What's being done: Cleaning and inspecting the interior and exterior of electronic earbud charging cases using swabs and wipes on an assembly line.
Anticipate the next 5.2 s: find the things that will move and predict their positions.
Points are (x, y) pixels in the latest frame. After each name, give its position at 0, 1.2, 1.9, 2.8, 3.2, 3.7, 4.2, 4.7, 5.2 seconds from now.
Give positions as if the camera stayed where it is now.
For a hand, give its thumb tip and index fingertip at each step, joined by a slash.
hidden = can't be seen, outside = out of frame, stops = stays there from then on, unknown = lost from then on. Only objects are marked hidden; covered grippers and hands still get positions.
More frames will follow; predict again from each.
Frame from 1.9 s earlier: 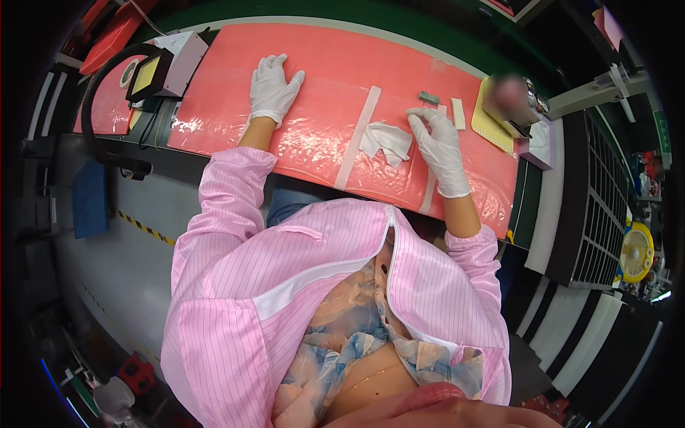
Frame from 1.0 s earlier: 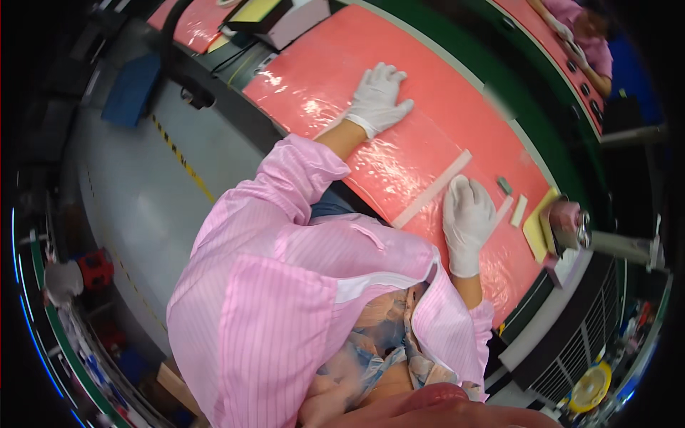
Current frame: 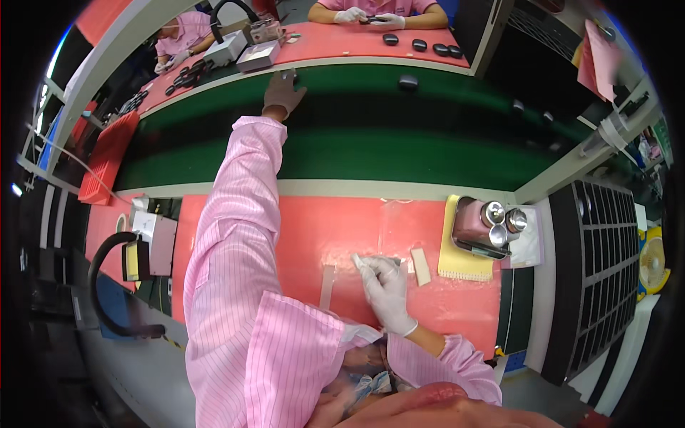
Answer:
white cleaning wipe: (360, 262) (357, 265) (359, 312) stops
dark gray earbud charging case: (408, 82) (397, 104) (324, 256) (353, 279) (367, 272) (348, 271) (346, 273) (346, 272) (361, 278)
dark gray earbud charging case: (291, 77) hidden (280, 272) (285, 279) stops
left hand: (306, 89)/(293, 68) (391, 117)/(391, 95) (321, 261)/(323, 231) (356, 291)/(355, 269) (360, 290)/(361, 271) (342, 279)/(344, 254) (340, 284)/(342, 262) (340, 280)/(343, 258) (362, 293)/(363, 267)
right hand: (360, 267)/(358, 264) (352, 274)/(345, 263) (349, 266)/(348, 249) (370, 265)/(359, 253) (387, 255)/(373, 246) (344, 274)/(346, 252) (351, 263)/(346, 248) (350, 270)/(347, 257) (372, 261)/(362, 255)

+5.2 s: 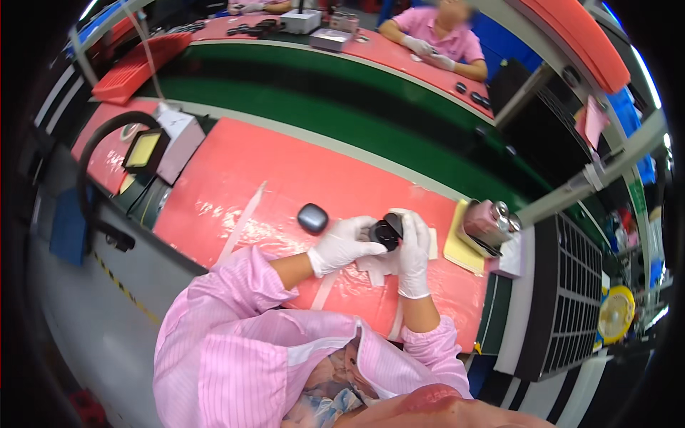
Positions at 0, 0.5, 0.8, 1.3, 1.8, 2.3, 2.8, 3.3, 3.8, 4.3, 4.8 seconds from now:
white cleaning wipe: (378, 266) (378, 266) (378, 266) (378, 266) (378, 266) (378, 266) (448, 238) (508, 213) (390, 218) (406, 218) (397, 228)
dark gray earbud charging case: (386, 232) (393, 231) (396, 233) (372, 236) (157, 249) (155, 243) (183, 266) (374, 206) (364, 218) (362, 218) (361, 224)
left hand: (382, 249)/(384, 228) (390, 250)/(391, 232) (392, 253)/(390, 235) (368, 243)/(383, 226) (145, 247)/(160, 239) (140, 237)/(153, 235) (156, 245)/(203, 236) (361, 167)/(395, 193) (355, 185)/(381, 206) (365, 200)/(388, 204) (347, 189)/(387, 215)
right hand: (400, 219)/(390, 214) (410, 216)/(395, 213) (409, 218)/(396, 216) (407, 209)/(393, 202) (412, 214)/(403, 208) (395, 244)/(397, 236) (451, 231)/(451, 226) (510, 215)/(509, 205) (393, 232)/(386, 216) (396, 234)/(395, 220) (392, 242)/(396, 231)

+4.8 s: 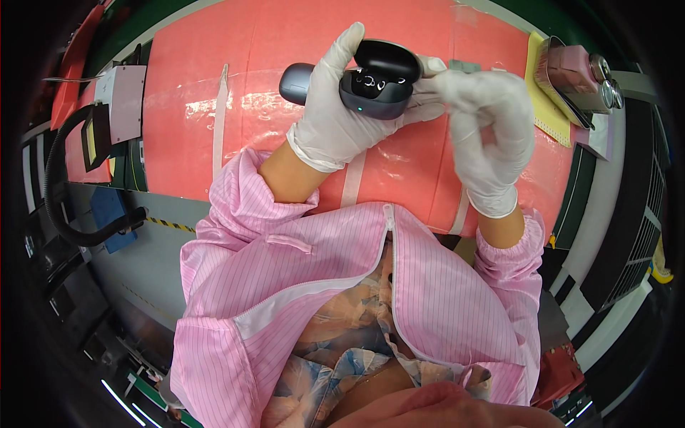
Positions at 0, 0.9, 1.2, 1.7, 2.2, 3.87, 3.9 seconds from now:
white cleaning wipe: (449, 86) (403, 100) (426, 80) (486, 76) (455, 108) (358, 180) (362, 179)
dark gray earbud charging case: (380, 80) (380, 85) (391, 84) (379, 83) (370, 80) (324, 151) (324, 152)
left hand: (339, 28)/(424, 58) (358, 58)/(418, 48) (372, 55)/(418, 44) (331, 48)/(416, 39) (321, 73)/(405, 35) (264, 126)/(330, 114) (266, 126)/(332, 116)
right hand: (443, 105)/(448, 89) (434, 108)/(409, 103) (440, 96)/(434, 79) (474, 98)/(472, 78) (466, 116)/(440, 96) (380, 179)/(354, 174) (385, 176)/(363, 170)

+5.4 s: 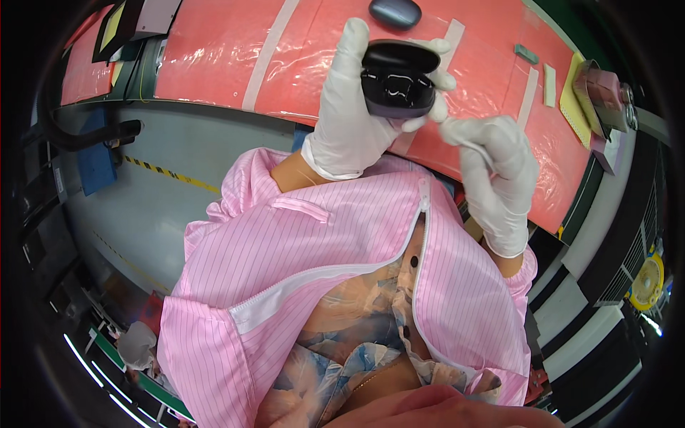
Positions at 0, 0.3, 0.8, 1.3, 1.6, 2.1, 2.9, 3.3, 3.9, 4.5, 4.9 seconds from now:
white cleaning wipe: (456, 132) (520, 103) (479, 69) (482, 86) (480, 86) (480, 91) (496, 91) stops
dark gray earbud charging case: (398, 80) (411, 88) (412, 85) (411, 79) (422, 86) (425, 116) (423, 101) (420, 88) (429, 98) (447, 131) (565, 164)
left hand: (345, 22)/(437, 46) (361, 22)/(456, 66) (382, 33)/(446, 77) (370, 25)/(443, 70) (391, 26)/(456, 70) (409, 60)/(478, 93) (408, 71)/(466, 93) (401, 57)/(446, 81) (417, 70)/(455, 90) (452, 154)/(467, 75) (393, 19)/outside
right hand: (466, 144)/(458, 128) (503, 116)/(510, 99) (480, 86)/(466, 70) (490, 102)/(486, 80) (491, 102)/(501, 79) (498, 102)/(506, 82) (430, 136)/(445, 73) (469, 116)/(487, 77) (499, 101)/(497, 79) (454, 142)/(467, 112) (570, 161)/(576, 157)

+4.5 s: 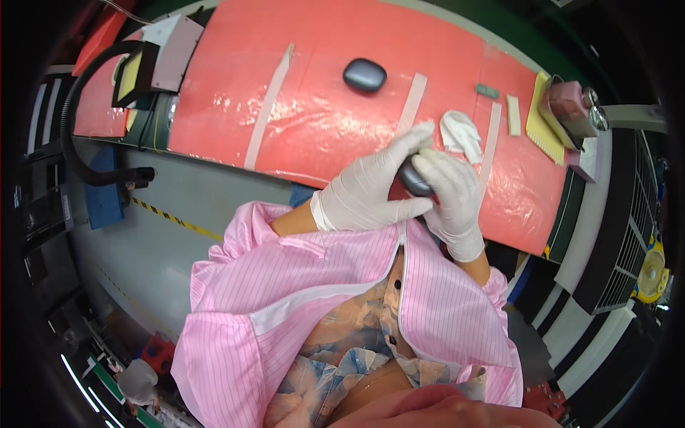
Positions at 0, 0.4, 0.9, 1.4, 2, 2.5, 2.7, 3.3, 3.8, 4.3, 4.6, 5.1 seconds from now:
white cleaning wipe: (460, 135) (460, 135) (460, 135) (460, 135) (460, 135) (446, 116) (447, 131) (381, 135) (350, 144) (343, 173) (337, 192) (322, 178)
dark gray earbud charging case: (415, 177) (542, 184) stops
dark gray earbud charging case: (364, 75) (366, 76) (433, 136) (407, 149) (409, 182) (285, 198) (221, 178) (203, 173) (290, 169) (307, 177) (307, 189) (303, 176)
left hand: (420, 196)/(425, 125) (364, 80)/(350, 44) (409, 153)/(412, 126) (406, 173)/(408, 138) (403, 207)/(409, 167) (266, 199)/(330, 184) (195, 165)/(226, 161) (173, 166)/(208, 143) (260, 127)/(319, 138) (280, 136)/(335, 146) (269, 166)/(345, 147) (277, 171)/(339, 138)
right hand: (424, 185)/(429, 158) (546, 180)/(553, 175) (417, 152)/(428, 117) (427, 144)/(418, 125) (439, 160)/(426, 149) (449, 123)/(455, 116) (446, 140)/(443, 125) (388, 148)/(379, 134) (358, 163)/(336, 150) (364, 176)/(340, 171) (376, 183)/(361, 177) (341, 188)/(321, 176)

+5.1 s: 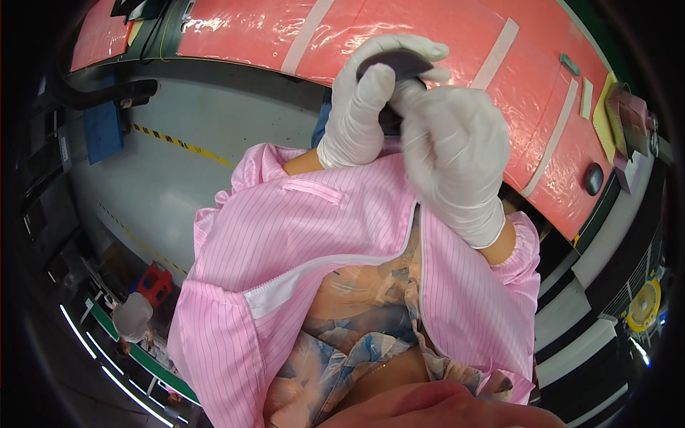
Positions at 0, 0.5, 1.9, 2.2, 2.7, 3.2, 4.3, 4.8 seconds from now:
white cleaning wipe: (407, 96) (418, 94) (436, 69) (505, 87) (502, 86) (520, 77) (522, 85) (522, 85)
dark gray earbud charging case: (394, 86) (395, 87) (426, 106) (422, 96) (425, 99) (435, 88) (440, 94) (448, 108)
left hand: (367, 68)/(432, 55) (344, 69)/(436, 49) (392, 36)/(449, 79) (398, 41)/(459, 74) (368, 27)/(474, 85) (393, 34)/(465, 76) (417, 49)/(472, 88) (440, 87)/(478, 103)
right hand: (424, 115)/(413, 93) (437, 119)/(409, 94) (456, 91)/(444, 73) (504, 97)/(498, 85) (503, 96)/(500, 82) (509, 89)/(510, 68) (507, 122)/(523, 89) (451, 145)/(466, 81)

